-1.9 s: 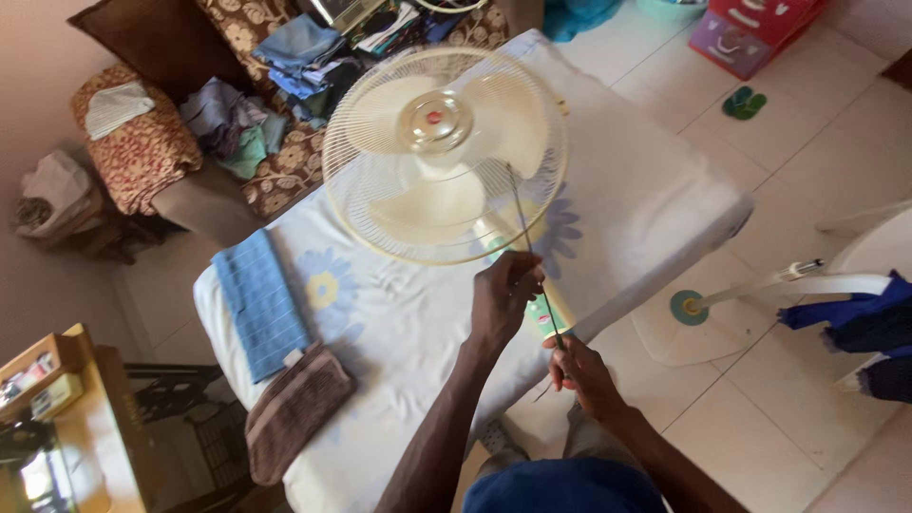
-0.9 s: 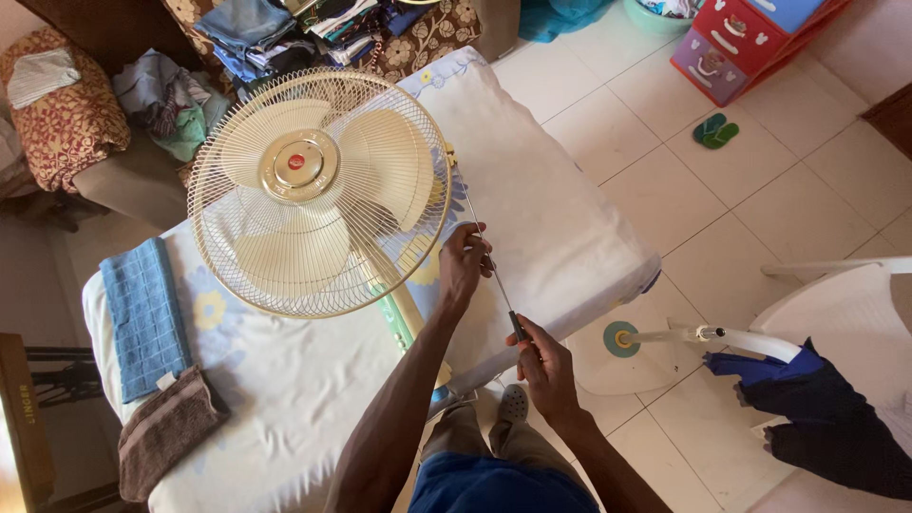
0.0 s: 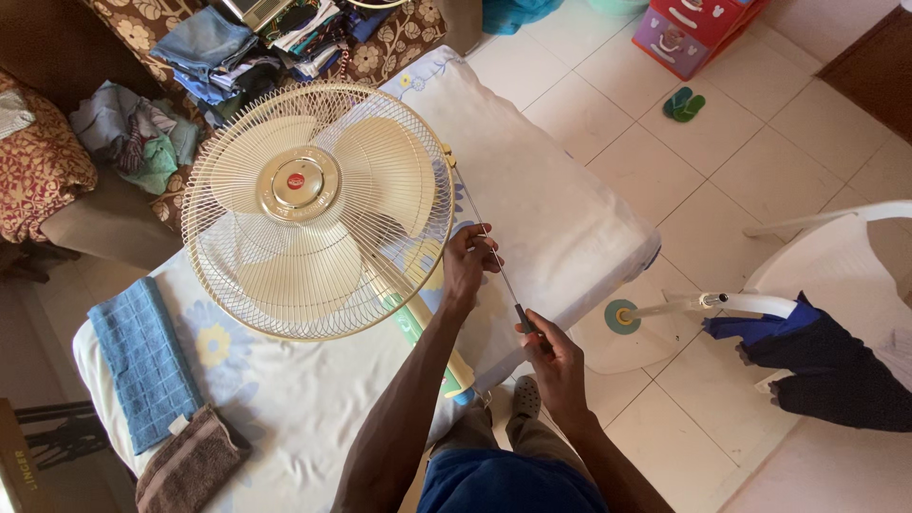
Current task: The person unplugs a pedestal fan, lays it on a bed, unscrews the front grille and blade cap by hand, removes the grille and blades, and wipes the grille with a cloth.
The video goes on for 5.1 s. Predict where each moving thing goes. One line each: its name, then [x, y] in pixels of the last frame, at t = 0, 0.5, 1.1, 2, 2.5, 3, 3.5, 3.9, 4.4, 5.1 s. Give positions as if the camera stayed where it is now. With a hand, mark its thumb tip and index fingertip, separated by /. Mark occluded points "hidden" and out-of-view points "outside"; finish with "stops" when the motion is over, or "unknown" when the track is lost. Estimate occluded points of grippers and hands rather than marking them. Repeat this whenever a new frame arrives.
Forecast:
left hand: [484, 244]/[489, 230] [479, 248]/[476, 251] [456, 160]/[455, 153] stops
right hand: [525, 336]/[528, 309] [529, 330]/[534, 307] [541, 325]/[554, 299] [547, 324]/[546, 305] [546, 325]/[557, 295] [534, 326]/[558, 296] [527, 330]/[546, 301] [530, 332]/[548, 303] [540, 329]/[540, 308] [527, 329]/[562, 293]

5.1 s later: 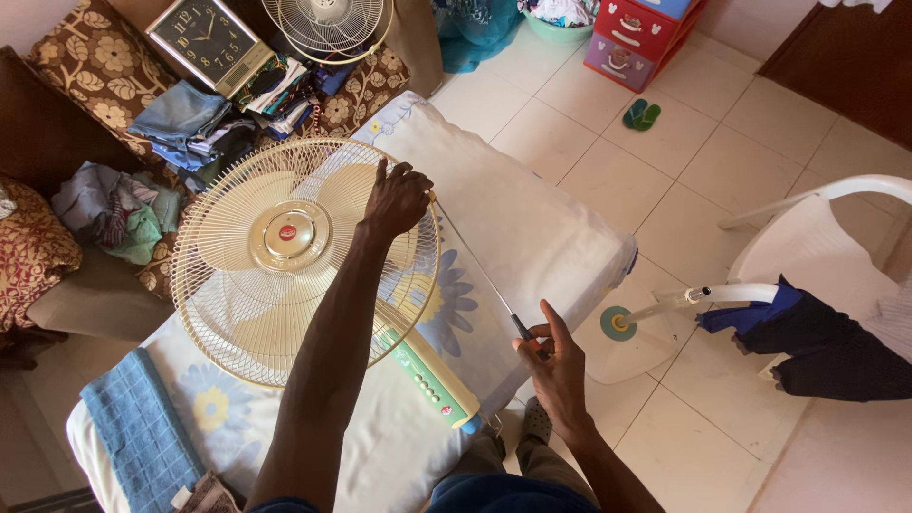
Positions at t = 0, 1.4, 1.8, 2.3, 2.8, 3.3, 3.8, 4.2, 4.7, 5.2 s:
long screwdriver with red and black handle: [500, 296] [493, 309] [514, 269] [478, 214] [478, 214] [478, 214] [478, 214] [491, 243] [501, 290] [500, 308]
left hand: [425, 193]/[427, 187] [430, 198]/[430, 188] [407, 181]/[405, 175] [395, 189]/[394, 188] [394, 191]/[386, 194] [393, 188]/[382, 193] [391, 190]/[384, 192] [408, 191]/[404, 177] [424, 195]/[426, 193] [425, 197]/[427, 195]
right hand: [517, 343]/[546, 304] [512, 353]/[524, 323] [526, 313]/[529, 297] [456, 237]/[456, 238] [426, 215]/[427, 225] [425, 213]/[423, 224] [427, 215]/[426, 225] [504, 293]/[512, 267] [528, 339]/[519, 333] [524, 356]/[518, 350]

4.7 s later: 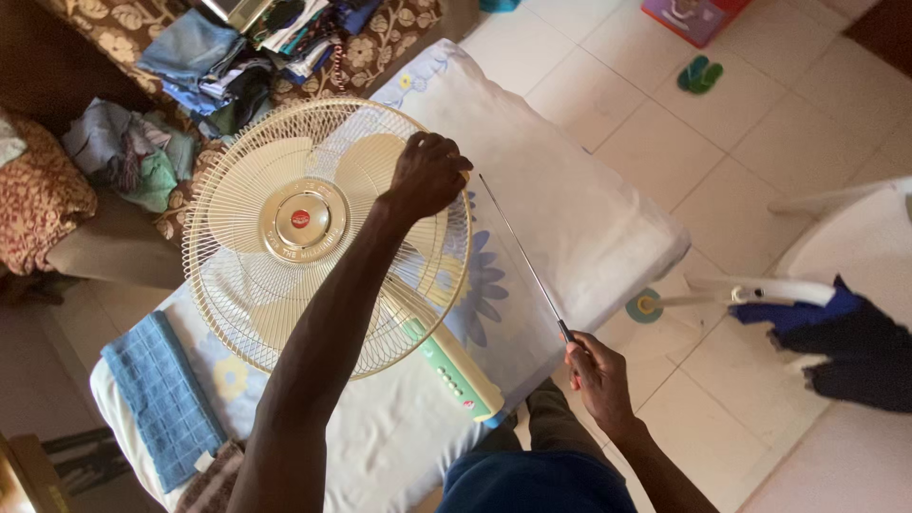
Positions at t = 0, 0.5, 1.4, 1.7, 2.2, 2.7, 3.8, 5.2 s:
long screwdriver with red and black handle: [544, 294] [544, 316] [548, 307] [536, 310] [535, 312] [537, 311] [518, 186] [518, 186]
left hand: [461, 174]/[464, 171] [463, 177]/[465, 174] [459, 178]/[464, 175] [459, 178]/[464, 175] [460, 177]/[465, 175] [460, 178]/[465, 176] [401, 182]/[394, 189] [413, 185]/[402, 193]
right hand: [569, 348]/[559, 339] [564, 367]/[557, 358] [579, 352]/[575, 331] [558, 362]/[561, 351] [553, 359]/[555, 338] [555, 361]/[558, 346] [460, 204]/[456, 211] [460, 207]/[454, 210]

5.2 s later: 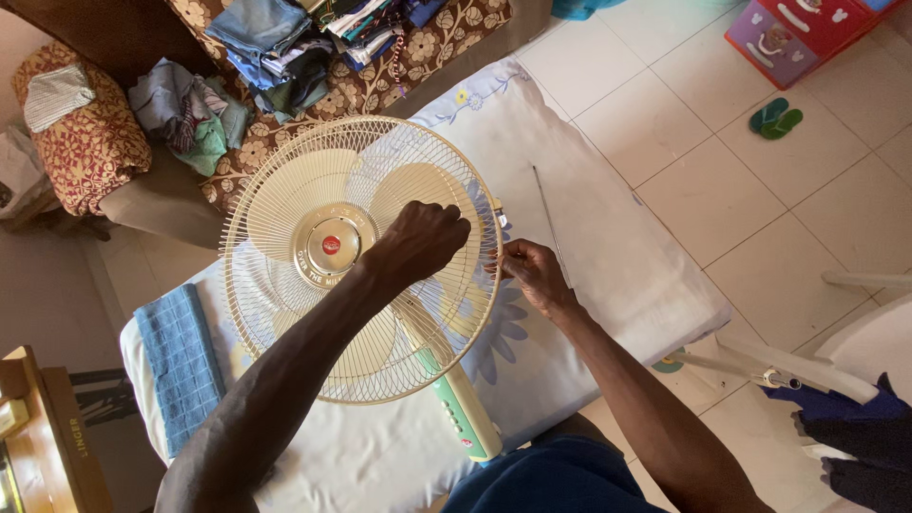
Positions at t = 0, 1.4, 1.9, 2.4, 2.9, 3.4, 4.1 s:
left hand: [455, 233]/[442, 240] [431, 244]/[426, 243] [432, 245]/[427, 246] [450, 183]/[451, 169] [446, 158]/[439, 162] [440, 168]/[432, 164] [471, 174]/[475, 164]
right hand: [498, 257]/[491, 256] [488, 261]/[482, 259] [490, 264]/[484, 262] [477, 168]/[474, 181] [473, 172]/[478, 182] [475, 171]/[473, 182] [540, 263]/[563, 243]

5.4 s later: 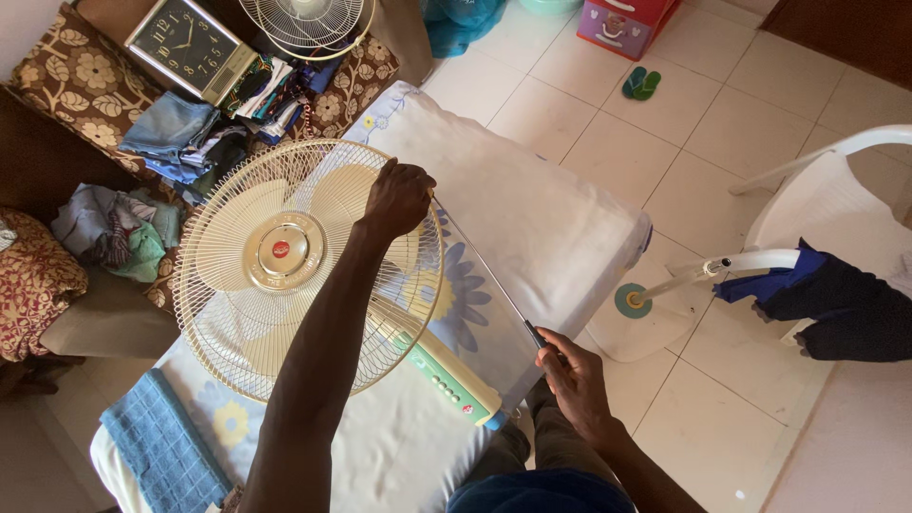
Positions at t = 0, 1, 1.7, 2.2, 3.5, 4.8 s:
long screwdriver with red and black handle: [512, 304] [509, 293] [502, 296] [512, 304] [464, 203] [464, 203]
cream electric fan with wire grille: [308, 272] [310, 271] [309, 272] [310, 270] [308, 249] [307, 252]
left hand: [425, 190]/[430, 187] [425, 193]/[430, 188] [427, 193]/[431, 186] [424, 191]/[430, 185] [364, 182]/[361, 189] [361, 192]/[356, 195]
right hand: [542, 354]/[538, 329] [541, 339]/[552, 314] [530, 343]/[545, 316] [536, 355]/[540, 336] [402, 170]/[406, 179] [400, 173]/[401, 181]

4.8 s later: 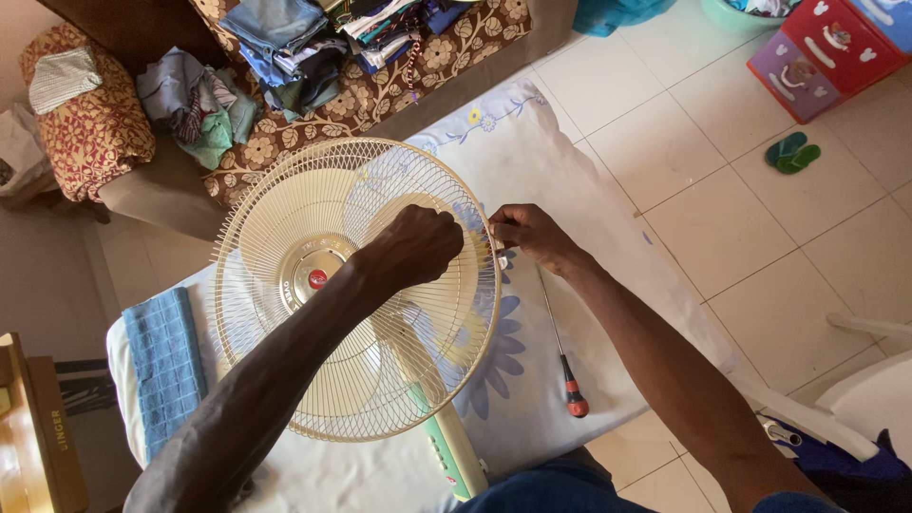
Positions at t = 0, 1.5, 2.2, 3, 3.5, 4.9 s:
cream electric fan with wire grille: [358, 288] [359, 288] [359, 287] [356, 292] [350, 302] [348, 312]
left hand: [440, 246]/[433, 249] [430, 196]/[430, 196] [417, 201]/[411, 197] [420, 192]/[414, 187] [422, 385]/[427, 370] [418, 350]/[410, 346]
right hand: [491, 230]/[488, 235] [468, 188]/[473, 200] [467, 187]/[464, 202] [495, 326]/[488, 321] [494, 321]/[489, 318] [456, 388]/[448, 379]

